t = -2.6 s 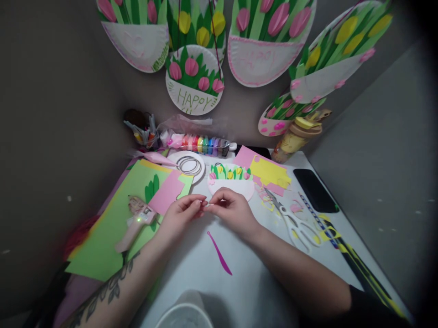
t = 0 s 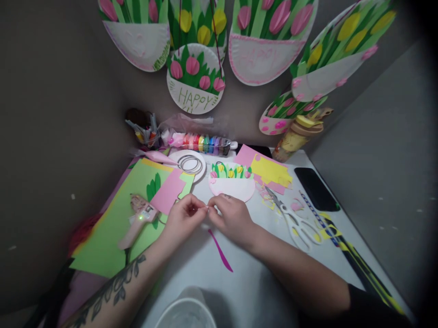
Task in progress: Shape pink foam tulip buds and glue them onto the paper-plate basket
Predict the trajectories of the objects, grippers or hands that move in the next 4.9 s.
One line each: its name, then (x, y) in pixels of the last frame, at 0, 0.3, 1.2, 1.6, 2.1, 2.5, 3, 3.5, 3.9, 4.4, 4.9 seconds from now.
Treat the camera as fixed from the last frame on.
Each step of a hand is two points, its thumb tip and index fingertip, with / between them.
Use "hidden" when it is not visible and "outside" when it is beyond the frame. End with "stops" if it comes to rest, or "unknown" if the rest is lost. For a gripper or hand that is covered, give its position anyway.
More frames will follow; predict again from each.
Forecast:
tiny pink foam clay ball: hidden hidden hidden (218, 203) hidden hidden hidden hidden (208, 200) (210, 196) (212, 192)
left hand: (208, 207)/(202, 210) (205, 207)/(203, 207) (205, 199)/(204, 206) (199, 193)/(198, 206) (196, 194)/(197, 205) (198, 196)/(197, 205) (194, 192)/(195, 205) (196, 194)/(197, 205) (201, 198)/(199, 202) (199, 205)/(199, 204) (194, 191)/(195, 185)
right hand: (212, 206)/(209, 209) (220, 194)/(219, 197) (210, 210)/(202, 195) (213, 209)/(213, 198) (209, 198)/(213, 201) (210, 202)/(209, 198) (212, 198)/(215, 202) (209, 203)/(211, 204) (211, 200)/(209, 203) (211, 201)/(215, 199) (211, 199)/(211, 196)

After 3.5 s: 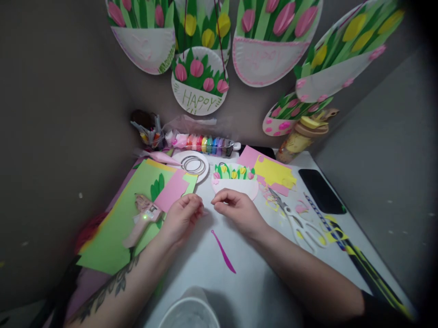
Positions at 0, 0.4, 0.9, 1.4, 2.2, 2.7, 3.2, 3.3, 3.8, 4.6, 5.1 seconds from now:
tiny pink foam clay ball: hidden (211, 200) (213, 196) (215, 193) (201, 208) (192, 218) (191, 218) (191, 218) (193, 220) hidden hidden
left hand: (200, 195)/(200, 205) (204, 198)/(203, 202) (202, 205)/(202, 205) (197, 192)/(199, 185) (175, 190)/(201, 185) (176, 189)/(201, 184) (178, 189)/(202, 184) (177, 188)/(201, 184) (181, 190)/(205, 186) (175, 190)/(204, 182) (169, 187)/(200, 180)
right hand: (213, 204)/(214, 204) (214, 200)/(212, 203) (214, 201)/(218, 200) (215, 200)/(214, 197) (195, 237)/(188, 222) (196, 233)/(190, 220) (195, 234)/(190, 220) (195, 236)/(189, 223) (199, 230)/(193, 220) (195, 240)/(189, 220) (194, 240)/(190, 217)

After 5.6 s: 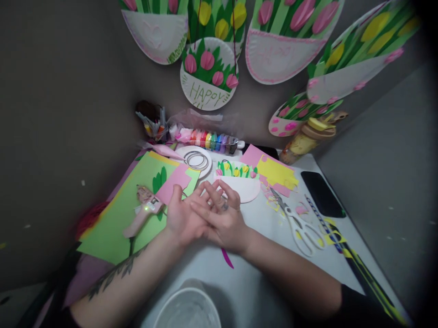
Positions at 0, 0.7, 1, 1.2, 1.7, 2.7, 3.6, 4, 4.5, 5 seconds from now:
right hand: (192, 238)/(192, 209) (195, 237)/(194, 214) (197, 238)/(195, 215) (198, 235)/(196, 213) (202, 225)/(199, 209) (199, 225)/(195, 209) (195, 232)/(191, 212) (198, 228)/(192, 212) (199, 228)/(192, 216) (206, 215)/(198, 209)

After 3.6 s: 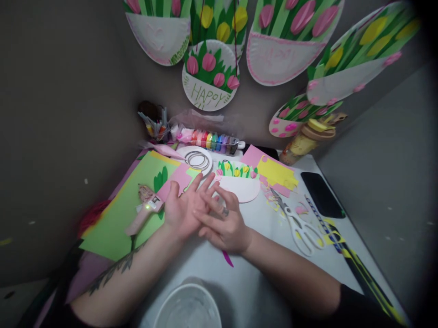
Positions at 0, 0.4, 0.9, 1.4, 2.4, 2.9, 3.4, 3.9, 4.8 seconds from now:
white cup with dark logo: (188, 307) (188, 307) (188, 307) (188, 307) (188, 307) (188, 307) (188, 307) (183, 312) (234, 299)
left hand: (177, 180)/(204, 175) (179, 181)/(206, 176) (179, 182)/(205, 177) (183, 183)/(208, 180) (202, 198)/(202, 200) (210, 202)/(203, 208) (203, 192)/(206, 188) (203, 190)/(204, 190) (202, 190)/(201, 191)
right hand: (195, 230)/(191, 211) (197, 226)/(191, 211) (199, 226)/(192, 214) (205, 213)/(198, 208) (215, 204)/(215, 206) (219, 201)/(216, 202) (218, 273)/(195, 240) outside/(163, 308) (222, 322)/(209, 259)

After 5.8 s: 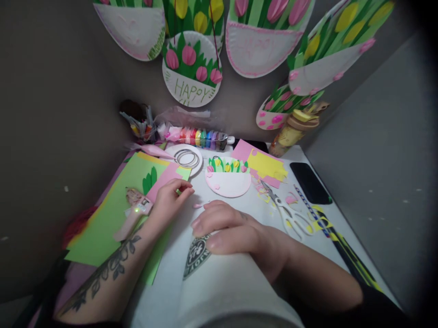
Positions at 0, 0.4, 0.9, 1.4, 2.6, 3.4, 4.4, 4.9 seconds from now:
white cup with dark logo: (229, 287) (230, 280) (233, 284) (231, 282) (179, 306) stops
left hand: (192, 189)/(191, 189) (191, 189)/(191, 189) (192, 190)/(192, 189) (192, 190)/(193, 190) (197, 191)/(198, 188) (177, 182)/(202, 183) (167, 181)/(194, 178) (167, 181)/(195, 177)
right hand: (219, 292)/(212, 259) (224, 299)/(212, 251) (226, 297)/(217, 253) (227, 298)/(222, 256) (204, 272)/(177, 264) (195, 214)/(190, 214) (191, 225)/(184, 212) (190, 224)/(185, 210)

